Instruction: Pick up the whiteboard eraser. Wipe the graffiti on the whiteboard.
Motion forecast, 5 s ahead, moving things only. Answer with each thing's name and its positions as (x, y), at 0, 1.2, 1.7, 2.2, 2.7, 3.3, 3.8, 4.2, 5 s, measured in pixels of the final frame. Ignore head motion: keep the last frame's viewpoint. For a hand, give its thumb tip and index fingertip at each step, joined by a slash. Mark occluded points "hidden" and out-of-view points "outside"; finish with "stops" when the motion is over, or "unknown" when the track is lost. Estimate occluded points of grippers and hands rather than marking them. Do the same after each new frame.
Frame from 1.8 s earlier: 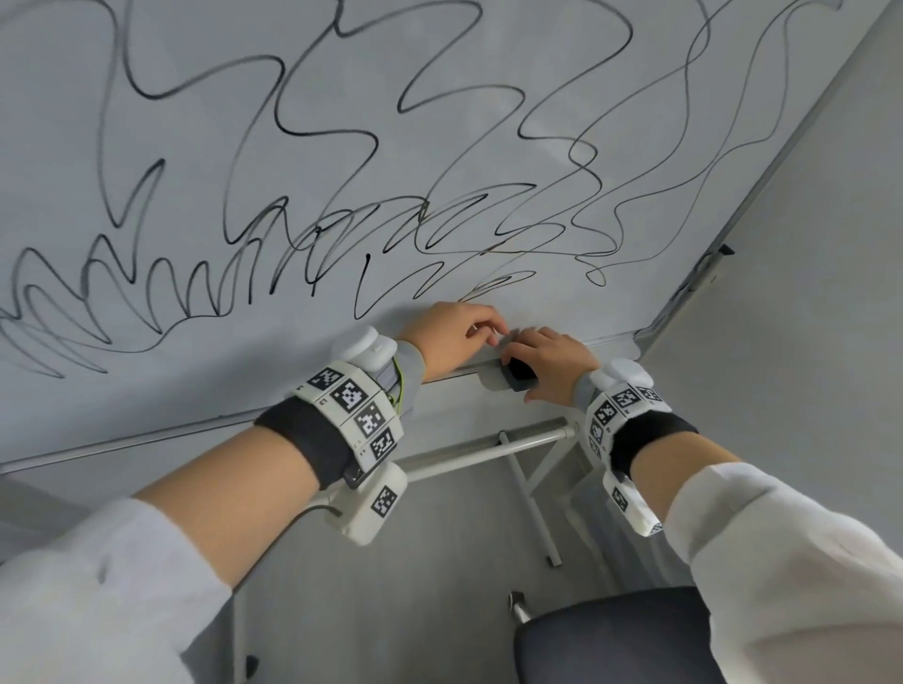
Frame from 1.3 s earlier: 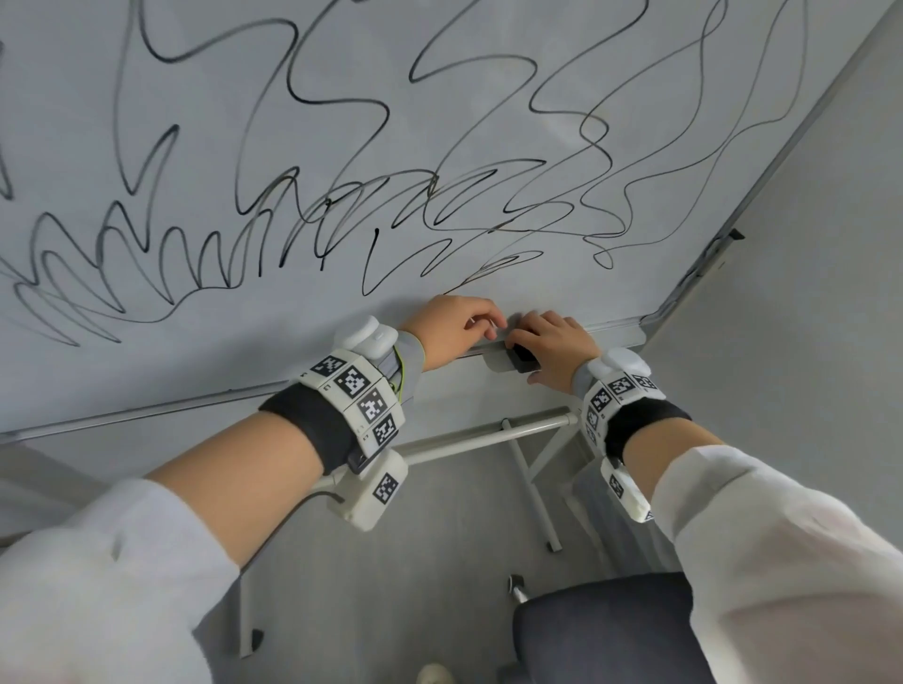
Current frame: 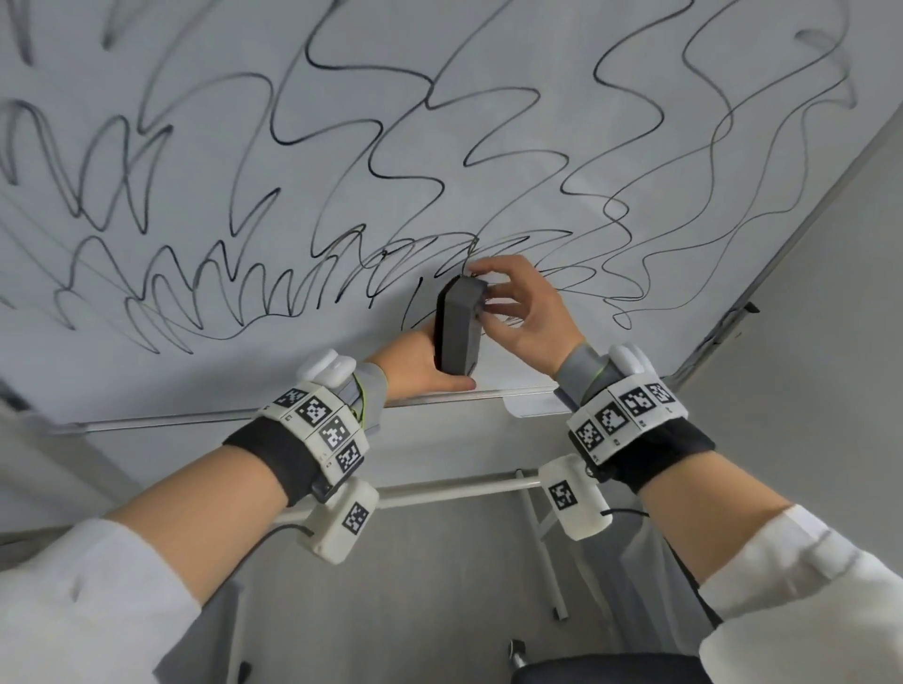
dark gray whiteboard eraser: (460, 326) (55, 143) outside outside (4, 12) (85, 86) (96, 60) (124, 101) outside
left hand: (477, 383)/(464, 337) outside outside outside outside outside outside outside outside
right hand: (480, 313)/(470, 269) (61, 175)/(30, 28) outside outside (40, 60)/outside (113, 122)/(47, 60) (124, 101)/(62, 40) (147, 135)/(91, 85) outside

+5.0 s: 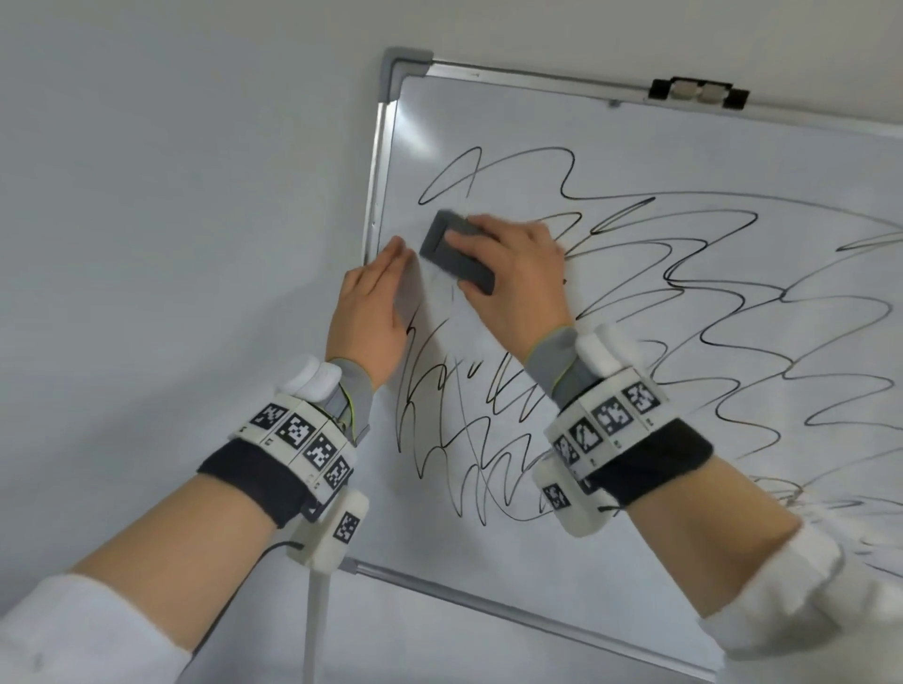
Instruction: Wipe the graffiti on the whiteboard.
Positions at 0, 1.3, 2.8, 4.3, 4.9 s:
dark gray whiteboard eraser: (463, 251) (428, 358) (432, 210) (513, 286) (478, 387)
left hand: (378, 304)/(405, 245) (366, 310)/(400, 257) (368, 312)/(400, 260) (383, 337)/(408, 284) (377, 369)/(407, 316)
right hand: (465, 282)/(453, 235) (439, 379)/(413, 346) (437, 245)/(422, 199) (513, 320)/(510, 276) (486, 412)/(473, 378)

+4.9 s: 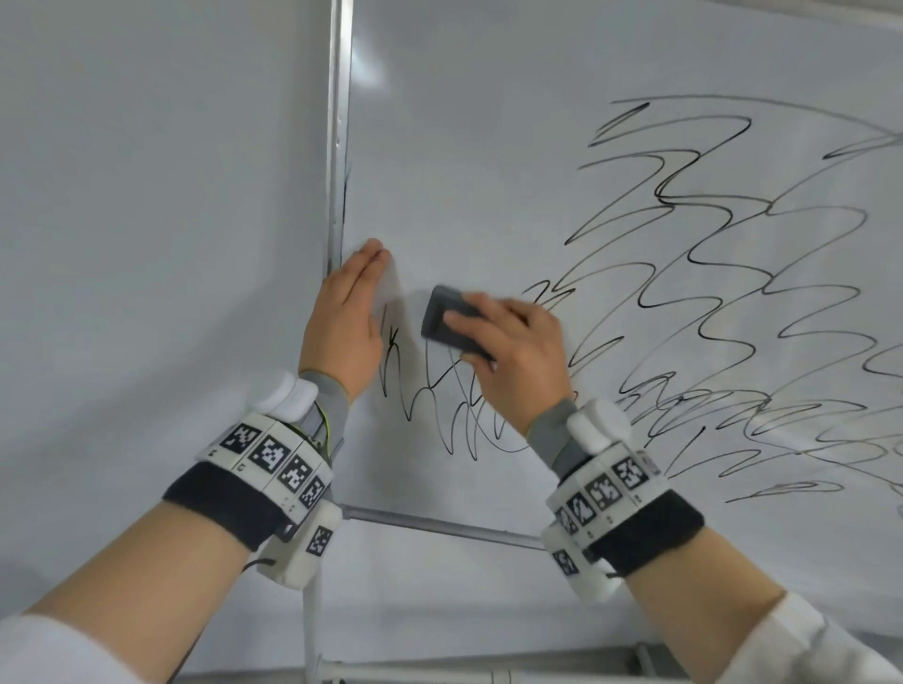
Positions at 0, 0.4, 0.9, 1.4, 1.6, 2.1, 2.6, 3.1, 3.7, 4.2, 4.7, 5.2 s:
dark gray whiteboard eraser: (463, 323) (511, 267) (518, 296) (507, 308) (502, 299) (463, 338) (414, 343) (393, 371) (406, 402) (427, 411) (456, 400) (450, 416)
left hand: (351, 312)/(379, 250) (349, 311)/(375, 249) (347, 312)/(372, 249) (343, 305)/(373, 246) (342, 304)/(370, 246) (340, 315)/(369, 253) (341, 315)/(370, 254) (334, 312)/(372, 253) (348, 312)/(373, 256) (359, 306)/(378, 254) (378, 312)/(393, 254) (428, 313)/(396, 256)
right hand: (471, 350)/(457, 314) (511, 301)/(507, 257) (519, 329)/(514, 288) (509, 338)/(504, 298) (505, 332)/(499, 286) (472, 367)/(452, 331) (432, 360)/(399, 338) (419, 380)/(379, 365) (431, 403)/(393, 406) (454, 417)/(417, 418) (485, 411)/(444, 403) (473, 421)/(439, 426)

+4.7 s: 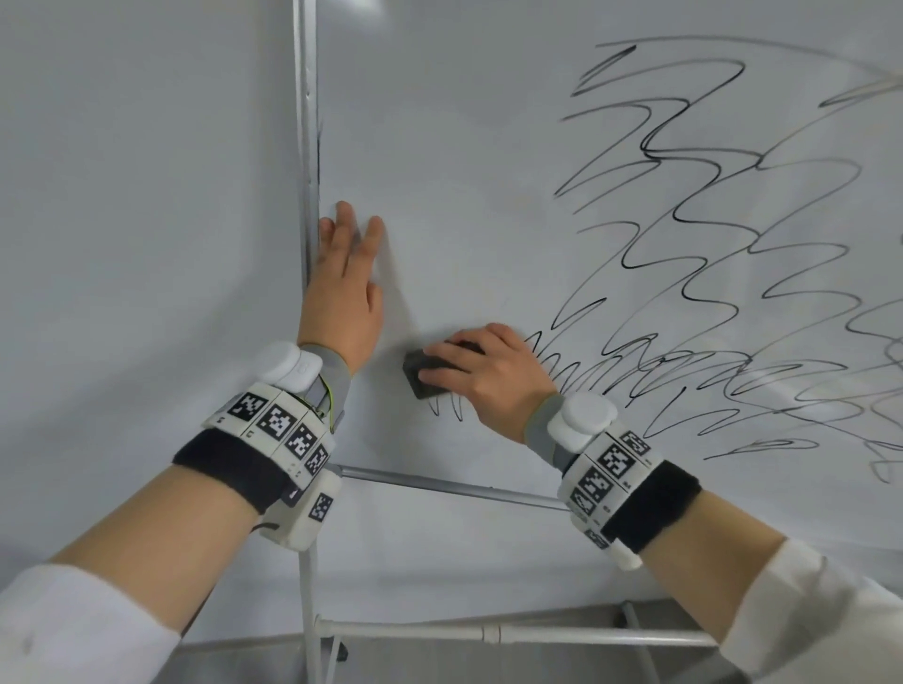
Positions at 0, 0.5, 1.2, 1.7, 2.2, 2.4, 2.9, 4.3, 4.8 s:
dark gray whiteboard eraser: (442, 368) (435, 384) (470, 420) (480, 407) (507, 402) (533, 342) (543, 383) (585, 366) (603, 253)
left hand: (358, 279)/(371, 219) (410, 279)/(376, 220) (437, 296)/(373, 222) (439, 297)/(374, 223) (437, 294)/(401, 210) (431, 293)/(447, 227) (482, 301)/(477, 247) (497, 305)/(475, 251) (513, 281)/(478, 252)
right hand: (470, 379)/(429, 371) (459, 389)/(425, 395) (491, 422)/(463, 430) (499, 407)/(470, 413) (528, 403)/(494, 405) (549, 366)/(519, 338) (561, 402)/(529, 382) (602, 383)/(574, 366) (607, 297)/(602, 245)

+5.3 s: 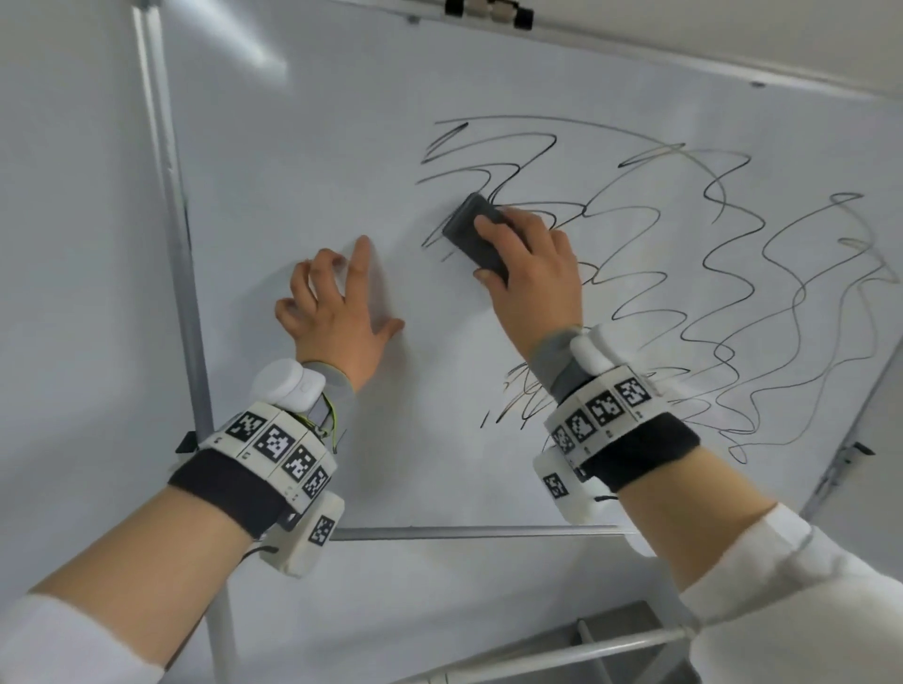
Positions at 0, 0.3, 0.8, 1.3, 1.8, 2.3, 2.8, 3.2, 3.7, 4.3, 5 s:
dark gray whiteboard eraser: (483, 236) (468, 218) (471, 161) (507, 100) (488, 105) (550, 129) (602, 122) (645, 127) (656, 149) (607, 181) (566, 256)
left hand: (397, 319)/(358, 244) (401, 313)/(364, 236) (384, 281)/(359, 238) (382, 273)/(355, 192) (381, 269)/(386, 188) (435, 238)/(419, 167) (448, 234)/(436, 157) (452, 231)/(479, 149) (444, 226)/(503, 151) (494, 227)/(499, 168) (489, 256)/(498, 183)
right hand: (481, 277)/(483, 228) (471, 260)/(468, 205) (465, 205)/(469, 147) (489, 140)/(506, 77) (483, 146)/(492, 82) (545, 173)/(551, 113) (590, 161)/(606, 99) (628, 163)/(652, 106) (646, 187)/(666, 129) (601, 223)/(610, 170) (570, 291)/(567, 246)

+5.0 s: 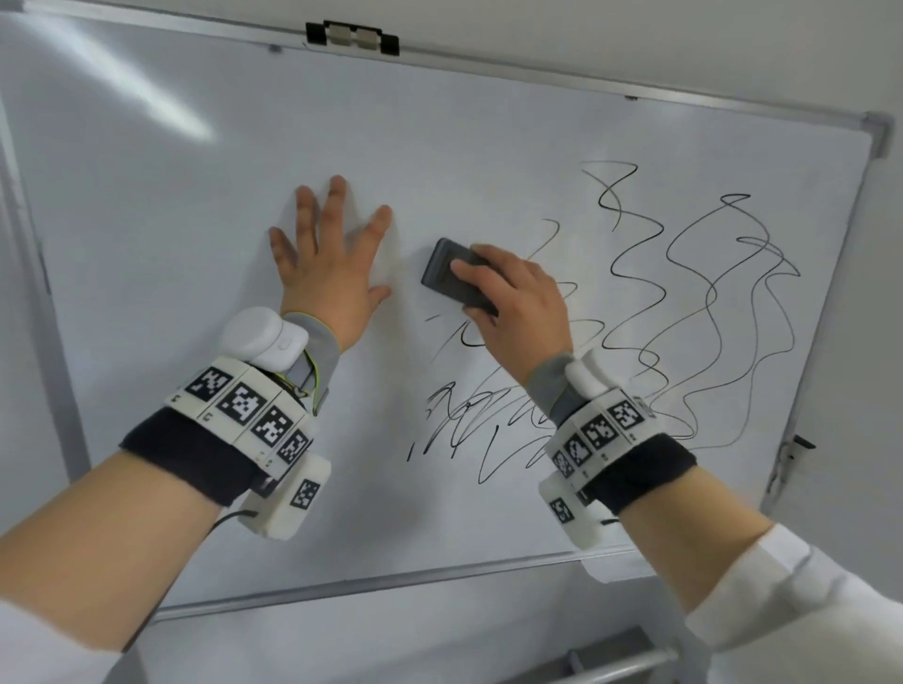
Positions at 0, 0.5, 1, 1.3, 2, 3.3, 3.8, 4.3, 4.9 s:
dark gray whiteboard eraser: (463, 276) (450, 290) (436, 343) (418, 440) (419, 464) (465, 430) (487, 400) (488, 377) (484, 447)
left hand: (383, 280)/(382, 205) (381, 285)/(387, 221) (377, 303)/(388, 243) (376, 307)/(389, 250) (378, 310)/(391, 256) (389, 314)/(392, 260) (406, 318)/(392, 261) (420, 334)/(401, 271) (456, 343)/(416, 281)
right hand: (473, 312)/(461, 266) (461, 324)/(447, 281) (450, 371)/(432, 334) (433, 448)/(405, 436) (440, 465)/(404, 462) (483, 439)/(454, 425) (500, 418)/(481, 394) (502, 402)/(486, 371) (507, 446)/(475, 442)

